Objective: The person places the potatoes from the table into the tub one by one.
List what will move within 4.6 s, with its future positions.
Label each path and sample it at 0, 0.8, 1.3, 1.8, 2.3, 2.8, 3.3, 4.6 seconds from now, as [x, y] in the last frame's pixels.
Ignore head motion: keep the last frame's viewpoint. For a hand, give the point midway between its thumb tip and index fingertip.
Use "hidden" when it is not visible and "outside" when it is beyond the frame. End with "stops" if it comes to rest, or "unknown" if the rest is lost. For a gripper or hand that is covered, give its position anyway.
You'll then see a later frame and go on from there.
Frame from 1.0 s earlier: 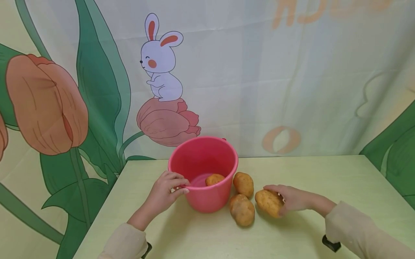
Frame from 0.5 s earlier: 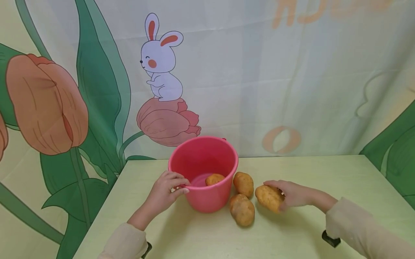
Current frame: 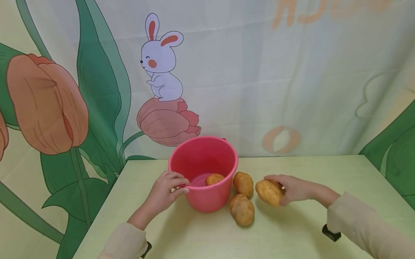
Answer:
golden oval potato: [270, 193] [269, 188] [268, 183] [267, 178] [266, 172] [265, 166] [262, 161] [249, 149]
right hand: [268, 186] [267, 181] [267, 177] [266, 172] [264, 166] [262, 161] [261, 156] [246, 146]

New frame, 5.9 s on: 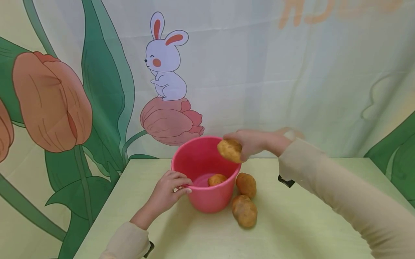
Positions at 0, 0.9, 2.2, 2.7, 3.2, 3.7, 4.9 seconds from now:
golden oval potato: [231, 151] [222, 153] [217, 156] [215, 158] [214, 159] [213, 166] [213, 175]
right hand: [230, 148] [221, 151] [216, 155] [213, 156] [212, 159] [213, 159] [218, 153]

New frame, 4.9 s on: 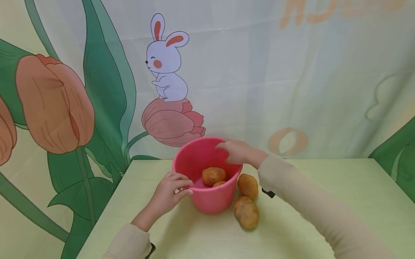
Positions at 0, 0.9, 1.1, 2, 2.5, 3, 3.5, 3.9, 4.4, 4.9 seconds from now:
right hand: [220, 154] [223, 153] [225, 152] [233, 149] [239, 147] [245, 152] [247, 159] [248, 164] [249, 168] [248, 174]

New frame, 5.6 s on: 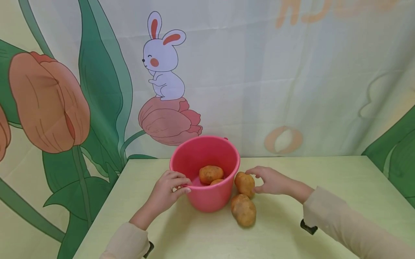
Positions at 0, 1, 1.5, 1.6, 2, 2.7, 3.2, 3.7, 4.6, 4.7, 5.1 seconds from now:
right hand: [246, 178] [246, 184] [245, 189] [246, 189] [245, 190] [245, 195] [242, 198] [239, 199] [240, 201] stops

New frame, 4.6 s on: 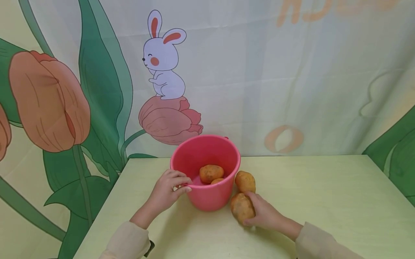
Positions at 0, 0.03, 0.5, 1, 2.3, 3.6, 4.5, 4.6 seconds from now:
large potato with grey patch: [243, 209] [243, 209] [245, 209] [247, 207] [249, 194] [251, 184] [257, 177] [257, 176]
right hand: [240, 200] [240, 201] [243, 200] [245, 199] [248, 188] [250, 179] [254, 172] [254, 171]

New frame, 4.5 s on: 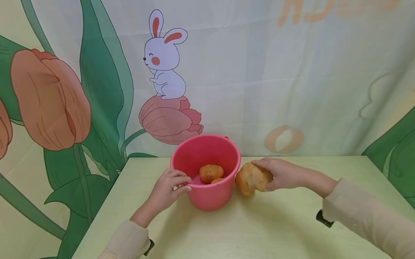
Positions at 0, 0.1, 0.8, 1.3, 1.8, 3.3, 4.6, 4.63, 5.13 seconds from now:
large potato with grey patch: [257, 177] [257, 176] [258, 171] [258, 169] [254, 165] [240, 156] [220, 157] [220, 157] [216, 158]
right hand: [254, 172] [254, 171] [255, 166] [255, 165] [252, 161] [238, 153] [219, 154] [219, 154] [215, 157]

